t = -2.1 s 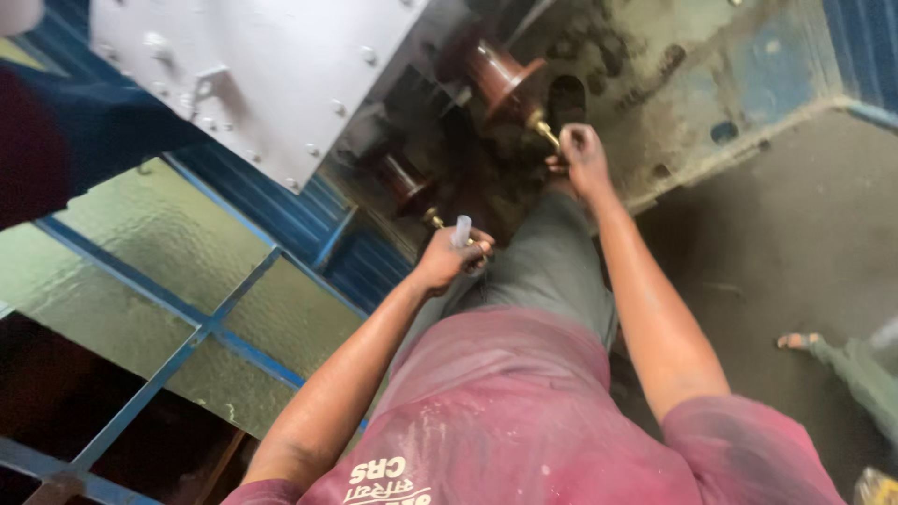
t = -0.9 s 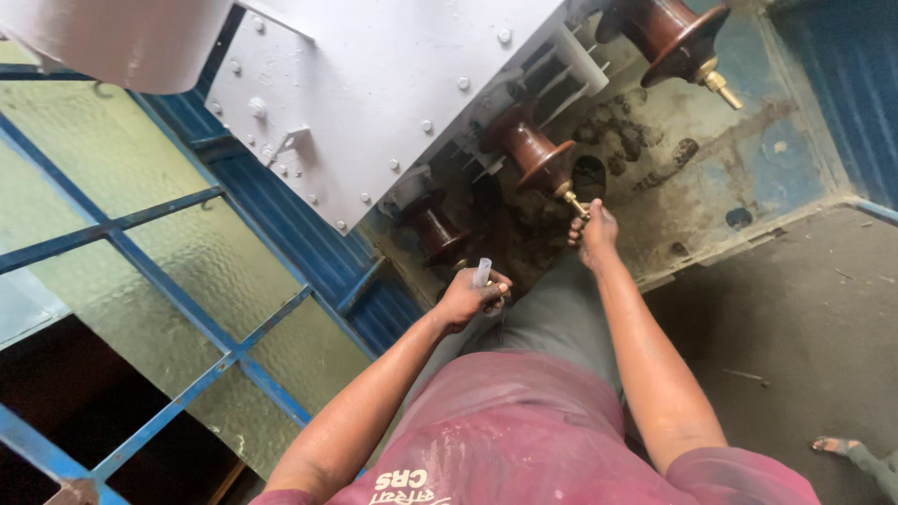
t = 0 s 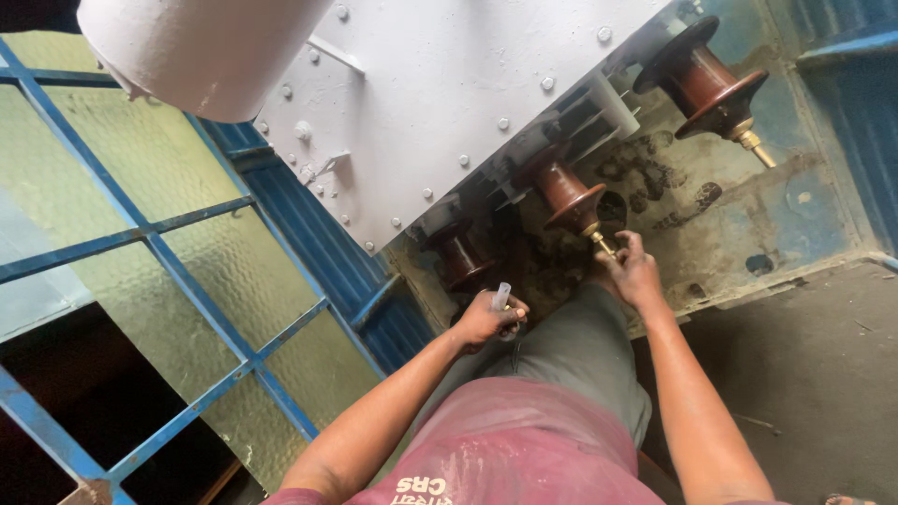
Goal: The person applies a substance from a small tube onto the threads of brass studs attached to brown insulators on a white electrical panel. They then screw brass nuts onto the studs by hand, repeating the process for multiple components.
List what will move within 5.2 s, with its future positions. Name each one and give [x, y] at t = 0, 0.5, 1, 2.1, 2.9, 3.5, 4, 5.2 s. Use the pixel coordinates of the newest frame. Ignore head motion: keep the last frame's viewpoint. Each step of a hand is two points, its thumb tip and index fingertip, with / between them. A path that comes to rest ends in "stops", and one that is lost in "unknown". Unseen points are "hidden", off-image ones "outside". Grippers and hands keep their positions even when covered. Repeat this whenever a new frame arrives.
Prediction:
small clear plastic tube: [501, 297] [481, 308] [483, 287] [479, 279] [483, 280] [484, 274] [484, 266] [476, 253]
brass hex nut: [610, 254] [583, 264] [573, 255] [557, 247] [549, 239] [533, 228] stops
brass hex nut: hidden hidden hidden hidden hidden hidden [506, 280] [549, 228]
left hand: [525, 311]/[528, 311] [503, 321]/[505, 321] [504, 300]/[505, 299] [498, 290]/[500, 289] [501, 292]/[503, 291] [505, 285]/[508, 284] [506, 274]/[505, 277] [494, 262]/[495, 263]
right hand: [597, 249]/[620, 228] [587, 253]/[603, 235] [581, 234]/[588, 223] [565, 222]/[574, 216] [554, 234]/[571, 217] [516, 268]/[522, 255] [506, 286]/[510, 278] [538, 225]/[553, 224]

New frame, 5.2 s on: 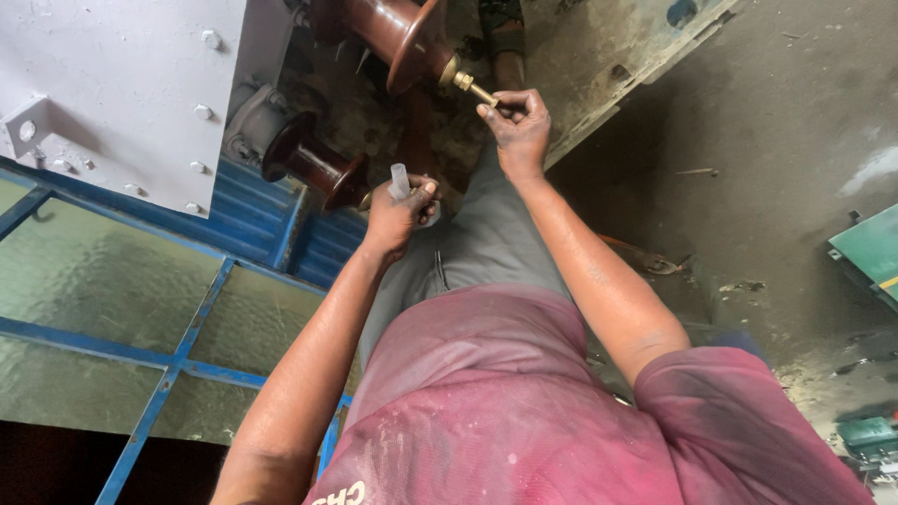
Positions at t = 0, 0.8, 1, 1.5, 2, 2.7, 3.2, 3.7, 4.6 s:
small clear plastic tube: [400, 182] [399, 184] [393, 184] [390, 188] [389, 187] [379, 184] [370, 181] stops
brass hex nut: [494, 102] [491, 102] [486, 104] [477, 106] [473, 107] [463, 103] [446, 93] [444, 87] [441, 82]
left hand: [430, 186]/[433, 185] [430, 187]/[431, 188] [424, 187]/[426, 189] [422, 190]/[424, 195] [421, 189]/[421, 195] [410, 188]/[412, 191] [400, 184]/[402, 187] stops
right hand: [477, 103]/[499, 95] [513, 84]/[512, 77] [489, 131]/[513, 79] [469, 135]/[514, 78] [466, 135]/[507, 74] [451, 110]/[466, 95] [438, 101]/[451, 74] [449, 88]/[459, 58] [433, 78]/[436, 78]

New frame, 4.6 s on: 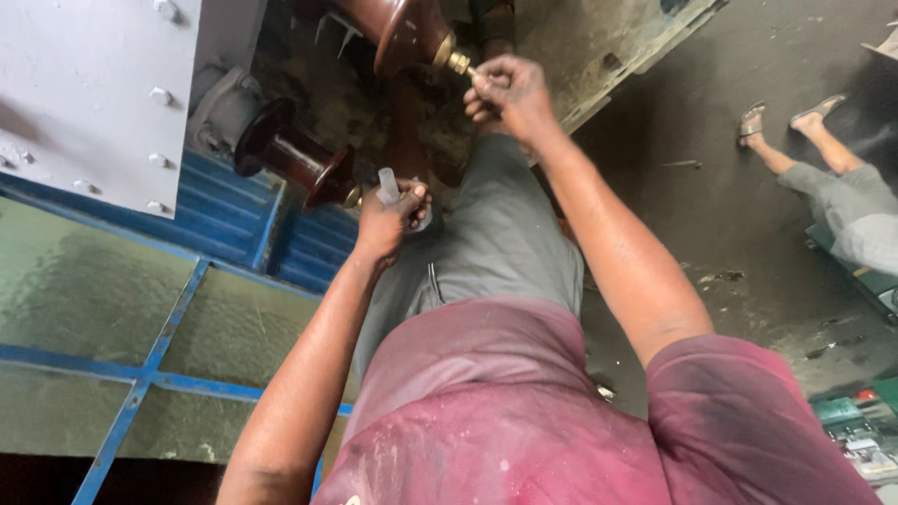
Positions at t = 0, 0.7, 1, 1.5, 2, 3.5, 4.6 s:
small clear plastic tube: [387, 185] [379, 179] [358, 141] [331, 104] [315, 99] [304, 79] [305, 74]
brass hex nut: [480, 79] [491, 70] [469, 36] outside outside outside outside
left hand: [422, 188]/[425, 196] [416, 182]/[418, 187] [395, 146]/[397, 148] [369, 110]/[371, 112] [353, 106]/[357, 109] [337, 83]/[341, 88] [338, 79]/[343, 87]
right hand: [473, 75]/[473, 74] [487, 57]/[494, 48] outside outside outside [380, 9]/outside outside

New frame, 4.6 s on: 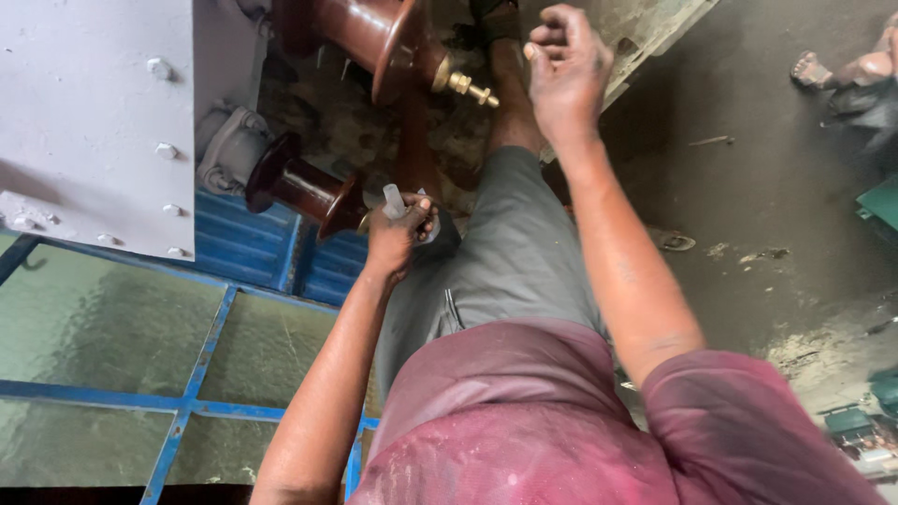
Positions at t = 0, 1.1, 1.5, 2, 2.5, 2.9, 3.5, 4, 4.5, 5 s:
small clear plastic tube: [394, 201] [386, 197] [390, 197] [396, 173] [385, 184] [369, 197] [353, 191] stops
brass hex nut: [484, 97] [477, 95] [478, 98] [460, 82] [461, 91] [440, 100] [408, 104] stops
left hand: [427, 202]/[431, 206] [418, 198]/[422, 202] [422, 199]/[425, 204] [428, 171]/[428, 178] [415, 184]/[416, 191] [397, 198]/[399, 202] [382, 192]/[382, 196] stops
right hand: [514, 47]/[522, 13] [474, 86]/[486, 73] [467, 99]/[480, 78] [458, 51]/[458, 58] [463, 58]/[452, 92] [446, 80]/[444, 73] [398, 118]/[409, 88] [408, 107]/[421, 84] [409, 92]/[418, 67] [421, 73]/[437, 48]

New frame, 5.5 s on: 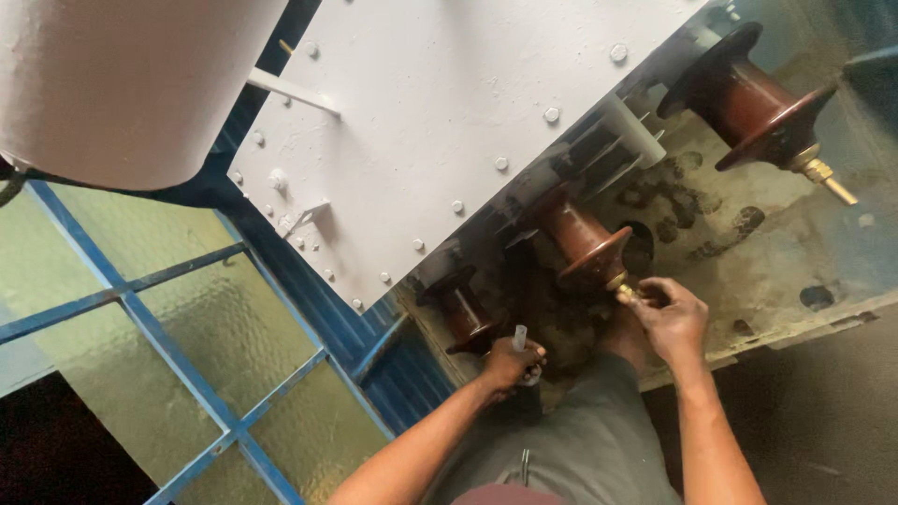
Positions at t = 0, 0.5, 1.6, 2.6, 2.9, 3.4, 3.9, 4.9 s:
small clear plastic tube: [519, 338] [505, 331] [530, 439] [507, 458] [496, 463] [481, 458] [475, 446] [462, 436]
brass hex nut: [630, 299] [620, 292] [649, 358] hidden hidden hidden hidden hidden
brass hex nut: hidden hidden hidden [560, 475] [544, 453] [539, 449] [536, 446] [523, 435]
left hand: [543, 351]/[541, 355] [530, 342]/[528, 349] [555, 454]/[563, 447] [530, 470]/[535, 463] [517, 473]/[521, 470] [501, 469]/[506, 465] [494, 456]/[499, 453] [479, 446]/[485, 444]
right hand: [627, 294]/[642, 286] [617, 290]/[630, 287] [560, 481]/[560, 459] [558, 478]/[564, 476] [540, 457]/[548, 463] [532, 450]/[541, 450] [529, 443]/[540, 445] [515, 435]/[524, 431]

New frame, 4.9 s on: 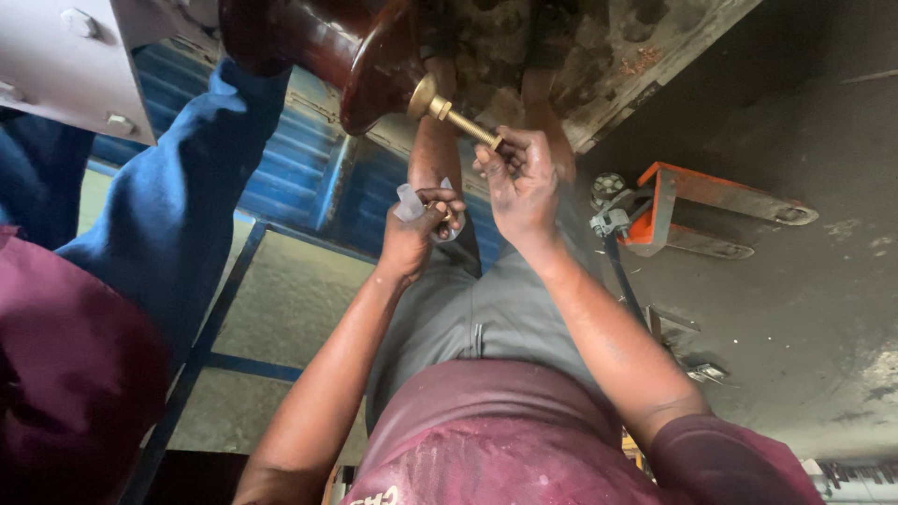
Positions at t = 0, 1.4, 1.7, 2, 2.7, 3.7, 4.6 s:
small clear plastic tube: [408, 202] [424, 188] [441, 190] [438, 185] [435, 179] [487, 162] [502, 153]
brass hex nut: [497, 143] [512, 137] [517, 143] [516, 134] [502, 136] [538, 123] [540, 115]
left hand: [441, 203]/[450, 197] [456, 193]/[462, 186] [474, 192]/[482, 186] [471, 187]/[478, 181] [465, 182]/[471, 174] [518, 164]/[523, 157] [529, 156]/[537, 151]
right hand: [480, 151]/[498, 137] [497, 158]/[524, 127] [501, 145]/[517, 162] [502, 131]/[520, 133] [525, 113]/[500, 150] [514, 162]/[535, 133] [526, 145]/[547, 120]

